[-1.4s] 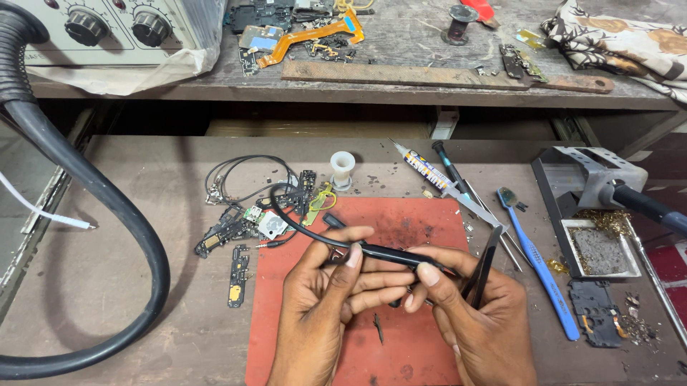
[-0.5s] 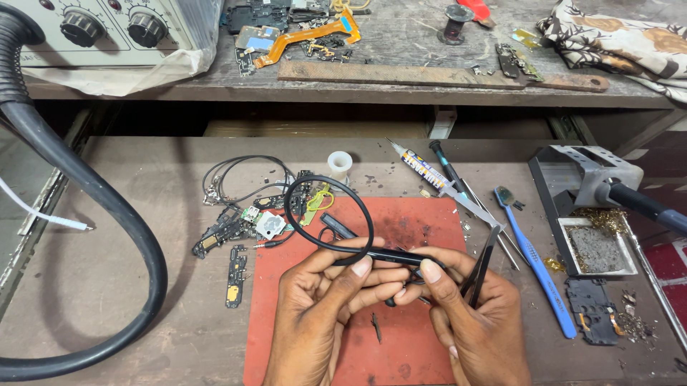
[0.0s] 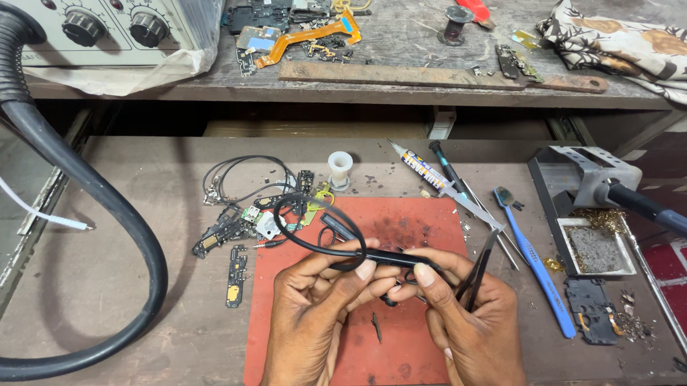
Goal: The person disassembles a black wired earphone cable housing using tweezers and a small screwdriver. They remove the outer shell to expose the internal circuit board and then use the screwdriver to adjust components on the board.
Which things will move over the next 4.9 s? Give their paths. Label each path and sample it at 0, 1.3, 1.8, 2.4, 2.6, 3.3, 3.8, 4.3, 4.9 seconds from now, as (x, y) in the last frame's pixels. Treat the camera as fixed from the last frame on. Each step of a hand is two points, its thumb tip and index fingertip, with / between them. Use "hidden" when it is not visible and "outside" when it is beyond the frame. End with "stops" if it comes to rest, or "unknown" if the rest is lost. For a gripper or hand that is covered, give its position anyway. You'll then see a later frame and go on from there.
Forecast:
black wired earphone with circuit board housing: (391, 259) (405, 272) (405, 274) (404, 273) (405, 273) (405, 265) (403, 257) (424, 234) (419, 227)
black plastic housing cover: (395, 256) (410, 252) (429, 252) (442, 241) (437, 235) (382, 232) stops
black tweezers: (476, 276) (477, 274) (497, 277) (534, 269) (527, 271) (494, 285) (501, 274) (522, 262) (507, 267)
left hand: (359, 269)/(364, 244) (371, 278)/(376, 241) (372, 278)/(383, 247) (370, 277)/(385, 253) (372, 275)/(387, 251) (361, 267)/(382, 246) (361, 272)/(383, 240) (297, 240)/(313, 245) (213, 214)/(240, 273)
right hand: (424, 273)/(412, 256) (455, 258)/(432, 260) (476, 258)/(455, 261) (490, 247)/(475, 236) (480, 253)/(468, 236) (435, 288)/(428, 257) (445, 269)/(441, 254) (465, 255)/(455, 243) (455, 250)/(449, 238)

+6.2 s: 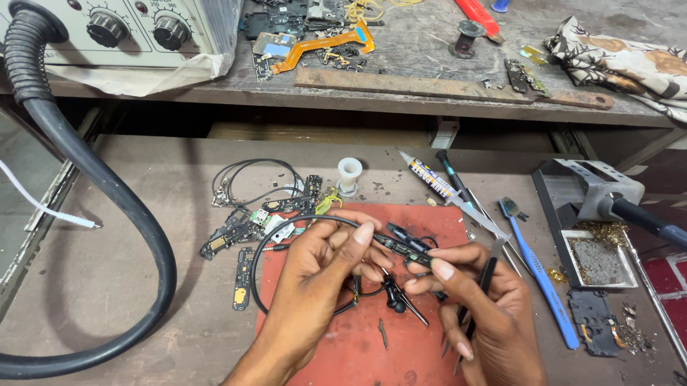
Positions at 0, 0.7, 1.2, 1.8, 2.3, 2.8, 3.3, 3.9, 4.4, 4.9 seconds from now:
black wired earphone with circuit board housing: (399, 249) (396, 260) (397, 264) (394, 271) (394, 273) (393, 274) (392, 275) (387, 273) (384, 271) (391, 267)
black tweezers: (481, 287) (468, 276) (466, 274) (453, 272) (450, 267) (489, 284) (547, 274) (450, 272) stops
left hand: (363, 231)/(377, 237) (360, 235)/(370, 251) (364, 237)/(372, 252) (368, 243)/(373, 255) (372, 248)/(375, 257) (368, 247)/(371, 256) (364, 247)/(367, 259) (362, 244)/(364, 260) (359, 240)/(360, 253) (370, 234)/(373, 241)
right hand: (445, 266)/(434, 261) (434, 262)/(421, 246) (437, 269)/(421, 256) (431, 272)/(413, 257) (435, 261)/(421, 277) (482, 247)/(463, 231) (545, 241)/(553, 228) (468, 265)/(462, 224) (520, 237)/(509, 215) (494, 205)/(491, 176)

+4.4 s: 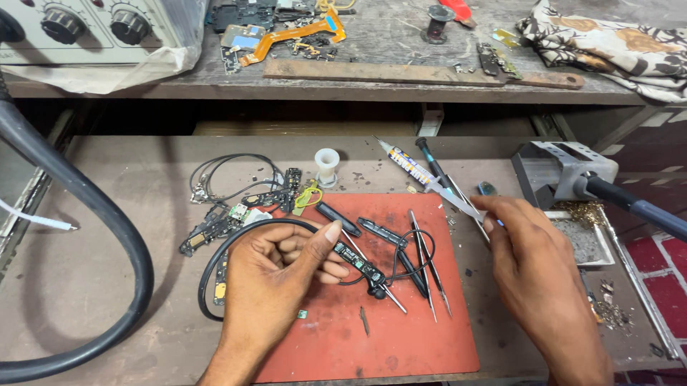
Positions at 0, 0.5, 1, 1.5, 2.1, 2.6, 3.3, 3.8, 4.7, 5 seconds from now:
black wired earphone with circuit board housing: (359, 263) (365, 259) (363, 254) (362, 254) (366, 255) (365, 258) (378, 260) (380, 248) (375, 253) (372, 249)
black and teal screwdriver: (435, 165) (435, 165) (435, 165) (435, 165) (435, 165) (435, 165) (435, 165) (435, 165) (438, 173) (439, 178)
flux paste syringe: (425, 178) (425, 178) (430, 174) (439, 173) (492, 199) (495, 214) (498, 210) stops
blue toothbrush: (486, 194) (486, 194) (486, 194) (486, 194) (486, 194) (486, 194) (486, 194) (517, 271) (500, 286) (500, 286)
left hand: (332, 234)/(335, 246) (342, 227)/(347, 234) (341, 225)/(342, 240) (339, 225)/(344, 236) (344, 225)/(345, 241) (343, 230)/(346, 247) (357, 231)/(361, 244) (356, 214)/(358, 229) (353, 222)/(357, 232) (352, 218)/(357, 226)
right hand: (492, 223)/(482, 202) (465, 192)/(461, 164) (438, 199)/(455, 183) (454, 192)/(459, 180) (501, 216)/(512, 207) (498, 249)/(505, 203) (499, 247)/(493, 206) (500, 240)/(500, 214) (448, 194)/(454, 157) (451, 216)/(455, 190)

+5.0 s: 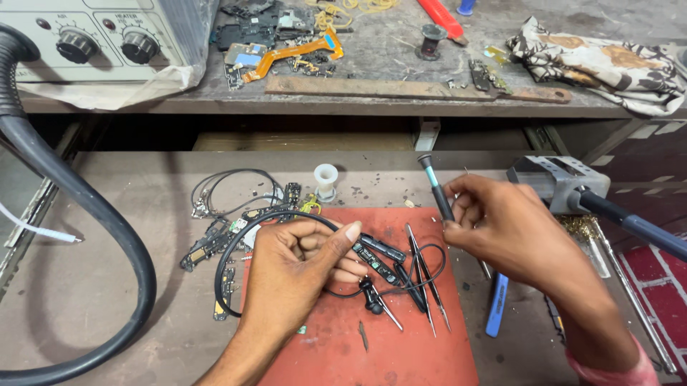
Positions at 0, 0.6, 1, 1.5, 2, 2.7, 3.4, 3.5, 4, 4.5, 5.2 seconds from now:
black wired earphone with circuit board housing: (372, 262) (376, 261) (377, 261) (376, 250) (365, 258) (370, 254) (365, 250) (362, 249) (361, 249) (356, 247) (353, 244)
black and teal screwdriver: (438, 191) (486, 205) (450, 254) (451, 311) (426, 323) (440, 225) (414, 219) (410, 220) (386, 231) (378, 243) (373, 249)
left hand: (352, 231)/(358, 239) (352, 229)/(367, 233) (353, 232)/(374, 220) (338, 244)/(354, 238) (330, 253)/(345, 243) (332, 251)/(345, 246) (327, 246)/(341, 242) (325, 246)/(337, 238) (343, 263)/(328, 241) (343, 263)/(329, 246) (339, 261)/(322, 243)
right hand: (450, 228)/(454, 203) (470, 215)/(447, 216) (414, 276)/(400, 271) (407, 274)/(409, 250) (392, 284)/(394, 265) (475, 228)/(448, 224) (464, 223)/(447, 213) (463, 223)/(447, 213) (440, 248)/(445, 228) (434, 257)/(458, 244) (430, 265)/(453, 253)

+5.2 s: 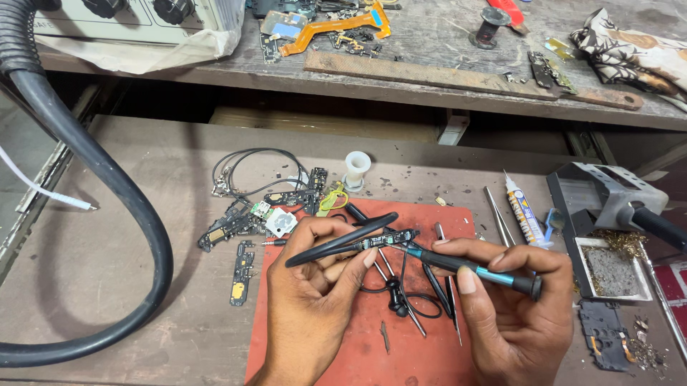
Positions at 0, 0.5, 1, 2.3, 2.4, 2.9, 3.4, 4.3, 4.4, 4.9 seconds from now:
black wired earphone with circuit board housing: (386, 239) (377, 244) (376, 243) (383, 245) (380, 245) (386, 238) (379, 244) (367, 240) stops
black and teal screwdriver: (466, 267) (453, 280) (452, 281) (450, 289) (452, 287) (458, 288) (462, 282) (438, 272) (438, 271) (428, 259)
left hand: (370, 256)/(354, 235) (367, 258)/(360, 237) (362, 262)/(355, 249) (359, 259)/(356, 241) (361, 258)/(360, 234) (357, 260)/(372, 248) (356, 264)/(356, 217) (355, 257)/(360, 223) (356, 257)/(360, 222) (354, 257)/(357, 218)
right hand: (471, 271)/(501, 262) (445, 279)/(473, 263) (432, 276)/(464, 266) (428, 285)/(469, 275) (431, 283)/(473, 272) (438, 280)/(483, 269) (444, 279)/(493, 261) (419, 272)/(460, 256) (419, 271)/(460, 256) (407, 260)/(449, 234)

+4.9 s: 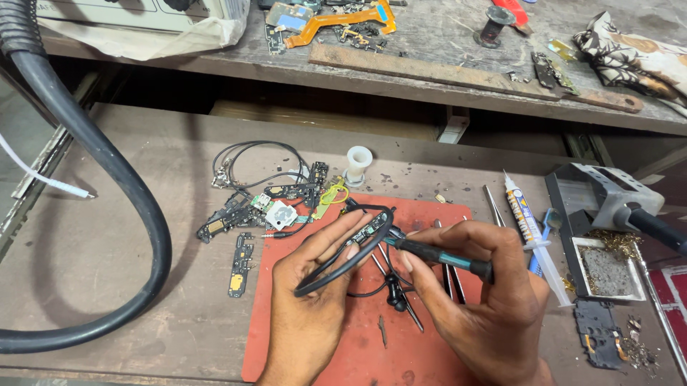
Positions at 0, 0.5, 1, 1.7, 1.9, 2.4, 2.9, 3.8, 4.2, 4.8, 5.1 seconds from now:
black and teal screwdriver: (432, 253) (441, 254) (443, 257) (441, 257) (441, 260) (441, 259) (443, 262) stops
right hand: (410, 253)/(454, 228) (419, 257)/(472, 214) (416, 259)/(469, 219) (414, 260)/(466, 222) (413, 260)/(466, 224) (413, 261)/(467, 225) (418, 261)/(470, 228) stops

